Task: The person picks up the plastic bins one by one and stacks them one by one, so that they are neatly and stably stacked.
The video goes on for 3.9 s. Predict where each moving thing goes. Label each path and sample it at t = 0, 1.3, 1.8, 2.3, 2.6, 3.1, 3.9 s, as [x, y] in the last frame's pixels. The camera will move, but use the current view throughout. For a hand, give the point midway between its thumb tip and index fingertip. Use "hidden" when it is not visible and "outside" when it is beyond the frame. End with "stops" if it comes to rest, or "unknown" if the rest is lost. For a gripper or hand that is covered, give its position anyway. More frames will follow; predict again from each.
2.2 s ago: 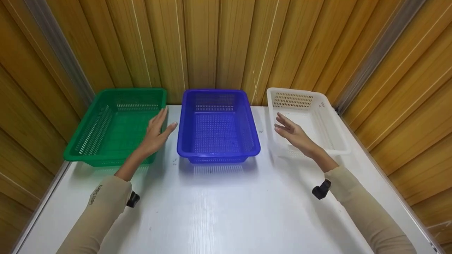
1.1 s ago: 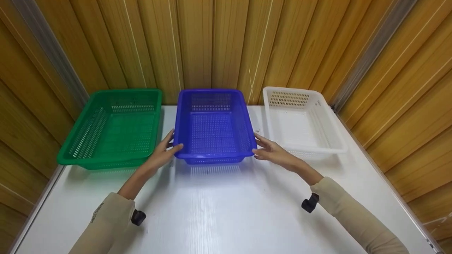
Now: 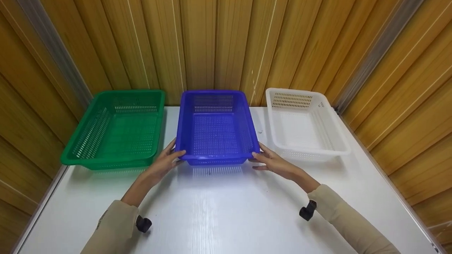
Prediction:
blue plastic bin: [216, 128] [213, 119] [205, 115] [194, 109] [184, 106] [168, 104] [142, 108]
left hand: [185, 146] [177, 137] [167, 135] [152, 133] [140, 131] [120, 130] [92, 135]
right hand: [257, 149] [257, 142] [252, 138] [243, 133] [235, 131] [219, 128] [196, 130]

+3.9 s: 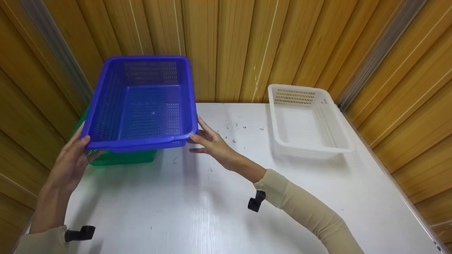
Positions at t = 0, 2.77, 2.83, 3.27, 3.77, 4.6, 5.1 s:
blue plastic bin: [143, 104] [115, 109] [115, 109] [118, 119] [121, 123] stops
right hand: [197, 126] [160, 126] [160, 125] [162, 132] [162, 138] [164, 145] [161, 144]

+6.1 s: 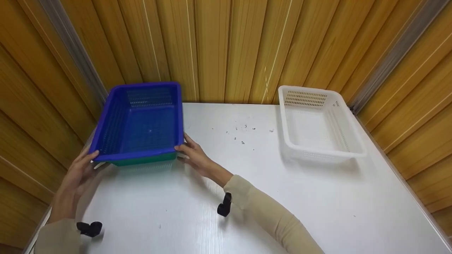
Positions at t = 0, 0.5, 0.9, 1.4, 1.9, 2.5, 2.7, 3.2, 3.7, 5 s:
blue plastic bin: [141, 122] [154, 120] [167, 119] [183, 120] [199, 121] [217, 121] [220, 121] [226, 120] stops
green plastic bin: [142, 160] [154, 158] [167, 157] [185, 158] [201, 158] [217, 158] [221, 157] [226, 157] stops
left hand: [101, 148] [115, 143] [128, 142] [147, 143] [164, 143] [183, 143] [187, 143] [194, 142] [196, 140] [209, 167]
right hand: [182, 141] [195, 139] [209, 139] [227, 140] [243, 141] [259, 143] [263, 144] [268, 144] [268, 143] [302, 161]

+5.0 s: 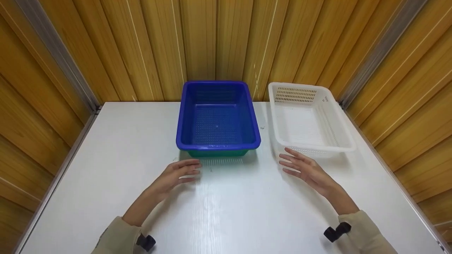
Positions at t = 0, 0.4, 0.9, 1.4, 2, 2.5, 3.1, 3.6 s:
left hand: [200, 167] [225, 169] [255, 166] [274, 154] [284, 141] [283, 135] [285, 134] unknown
right hand: [293, 157] [316, 161] [343, 162] [360, 158] [355, 150] [352, 150] [357, 149] unknown

